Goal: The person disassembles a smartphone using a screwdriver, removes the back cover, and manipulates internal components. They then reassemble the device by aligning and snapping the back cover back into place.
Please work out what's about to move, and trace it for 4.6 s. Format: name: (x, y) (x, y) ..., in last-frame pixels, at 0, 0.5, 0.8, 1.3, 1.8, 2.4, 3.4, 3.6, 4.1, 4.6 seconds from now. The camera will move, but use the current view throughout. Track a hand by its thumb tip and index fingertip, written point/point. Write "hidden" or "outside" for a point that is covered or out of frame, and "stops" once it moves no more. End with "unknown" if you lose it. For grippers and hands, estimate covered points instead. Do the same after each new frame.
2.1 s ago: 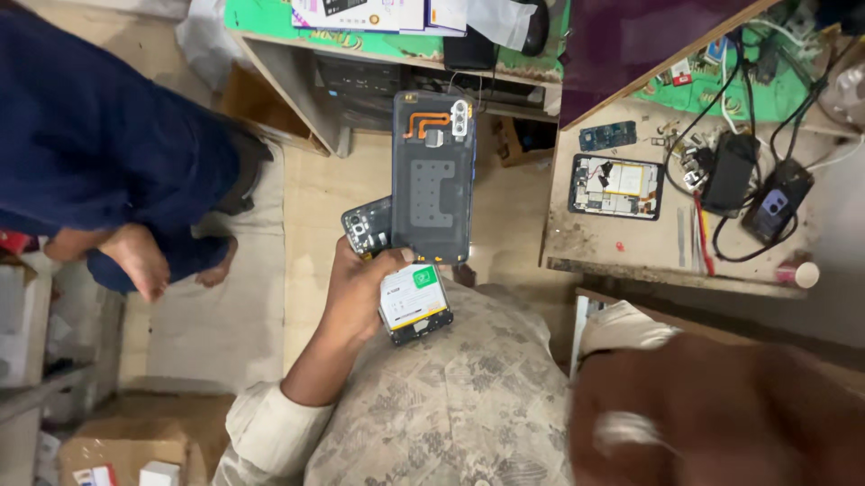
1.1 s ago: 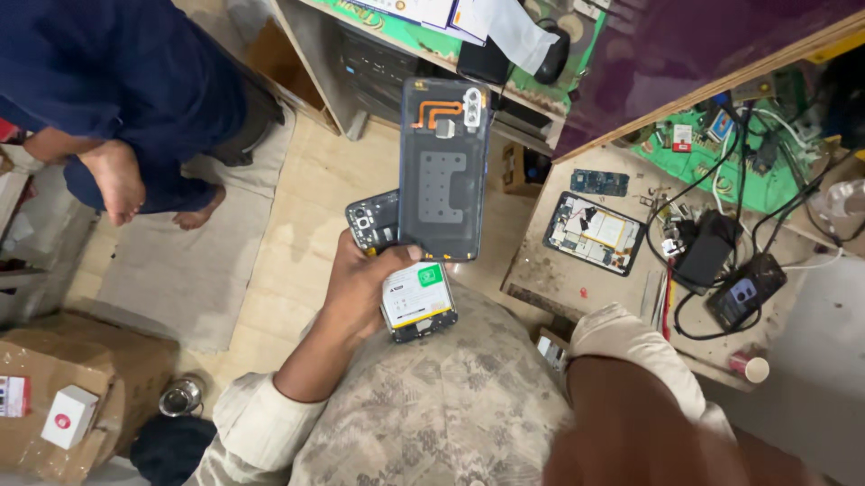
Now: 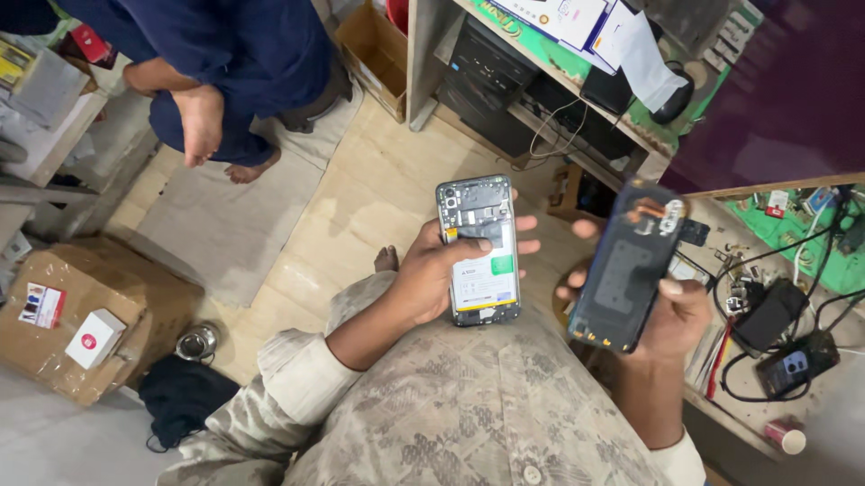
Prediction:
smartphone body with battery and black screen: (478, 251) (467, 227) (473, 226) (473, 166) (502, 181) (503, 208) (501, 248) (501, 249) (503, 261) (506, 266)
blue phone back cover: (627, 266) (610, 260) (570, 252) (488, 234) (491, 262) (489, 280) (489, 306) stops
left hand: (487, 247)/(509, 193) (440, 189)/(489, 162) (425, 181)/(488, 167) (432, 190)/(499, 187) (431, 191)/(515, 182) (437, 208)/(522, 204) (435, 248)/(537, 238) (433, 247)/(538, 237) (430, 255)/(540, 257) (432, 261)/(546, 259)
right hand: (666, 288)/(619, 214) (637, 268)/(598, 215) (523, 290)/(595, 190) (472, 256)/(521, 178) (529, 251)/(535, 212) (523, 261)/(532, 237) (528, 275)/(538, 267) (530, 275)/(541, 267) (530, 283)/(550, 270) (531, 289)/(542, 277)

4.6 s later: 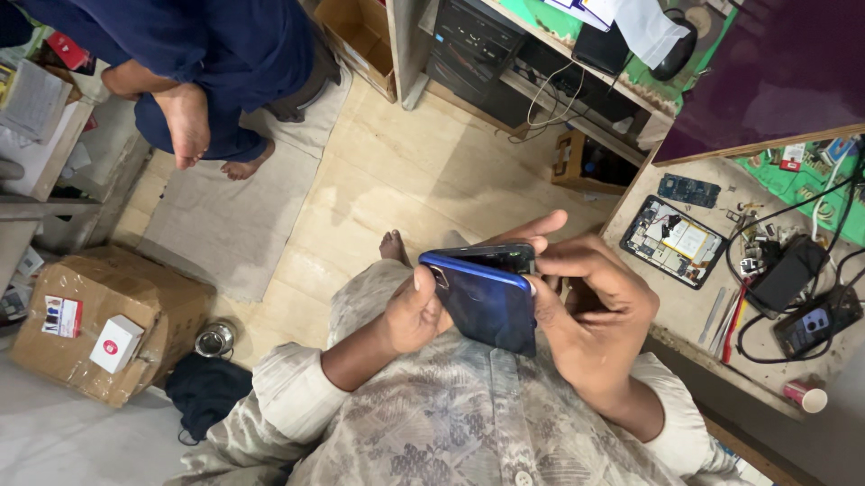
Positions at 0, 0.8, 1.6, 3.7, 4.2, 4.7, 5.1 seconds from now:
blue phone back cover: (484, 302) (486, 306) (482, 303) (477, 251) (484, 245) (499, 234) (500, 199)
left hand: (415, 262)/(539, 246) (420, 263)/(544, 256) (414, 260)/(538, 252) (459, 230)/(494, 174) (454, 215)/(506, 169) (420, 180)/(516, 146) (403, 158)/(508, 122)

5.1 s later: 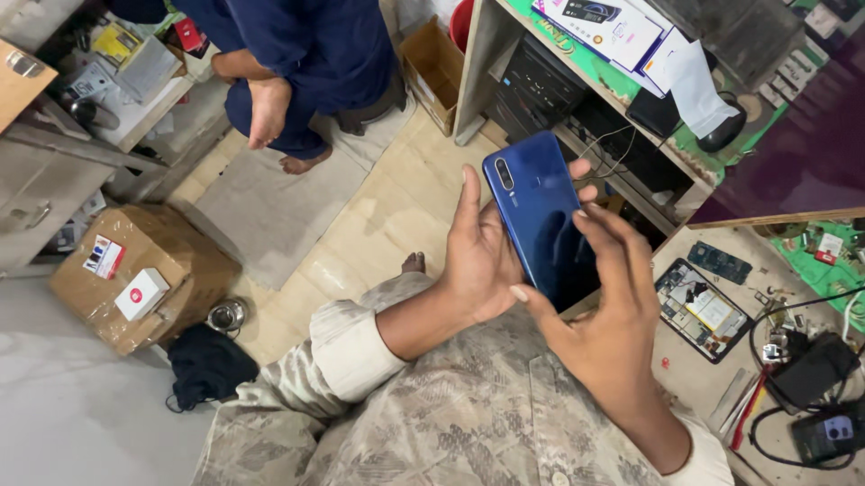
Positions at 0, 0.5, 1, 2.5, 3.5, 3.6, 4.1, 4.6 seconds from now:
smartphone body with battery and black screen: hidden hidden hidden (565, 235) (530, 257) (530, 253) (544, 265) (562, 275)
blue phone back cover: (543, 220) (546, 205) (542, 180) (570, 217) (528, 240) (526, 237) (539, 244) (551, 231)
left hand: (464, 166)/(563, 156) (499, 158)/(563, 141) (513, 148)/(533, 124) (511, 218)/(511, 196) (498, 254)/(496, 228) (494, 250)/(492, 227) (499, 260)/(502, 237) (518, 269)/(536, 258)
right hand: (521, 286)/(581, 216) (525, 274)/(561, 211) (553, 254)/(572, 243) (644, 231)/(666, 214) (596, 244)/(606, 233) (594, 244)/(605, 229) (626, 250)/(638, 242) (649, 245)/(626, 214)

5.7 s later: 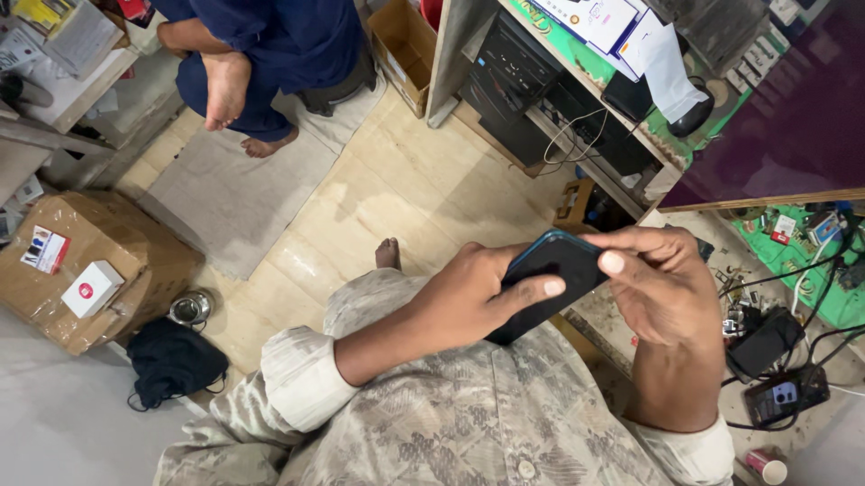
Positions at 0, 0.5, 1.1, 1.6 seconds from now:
smartphone body with battery and black screen: (543, 283) (544, 291) (562, 311) (553, 318)
blue phone back cover: (538, 244) (535, 253) (567, 283) (558, 300)
left hand: (558, 286)/(556, 273) (542, 284)/(544, 275) (557, 311)/(562, 298) (527, 325)/(524, 314)
right hand: (610, 257)/(593, 238) (604, 278)/(603, 252) (574, 292)/(577, 267) (583, 305)/(587, 282)

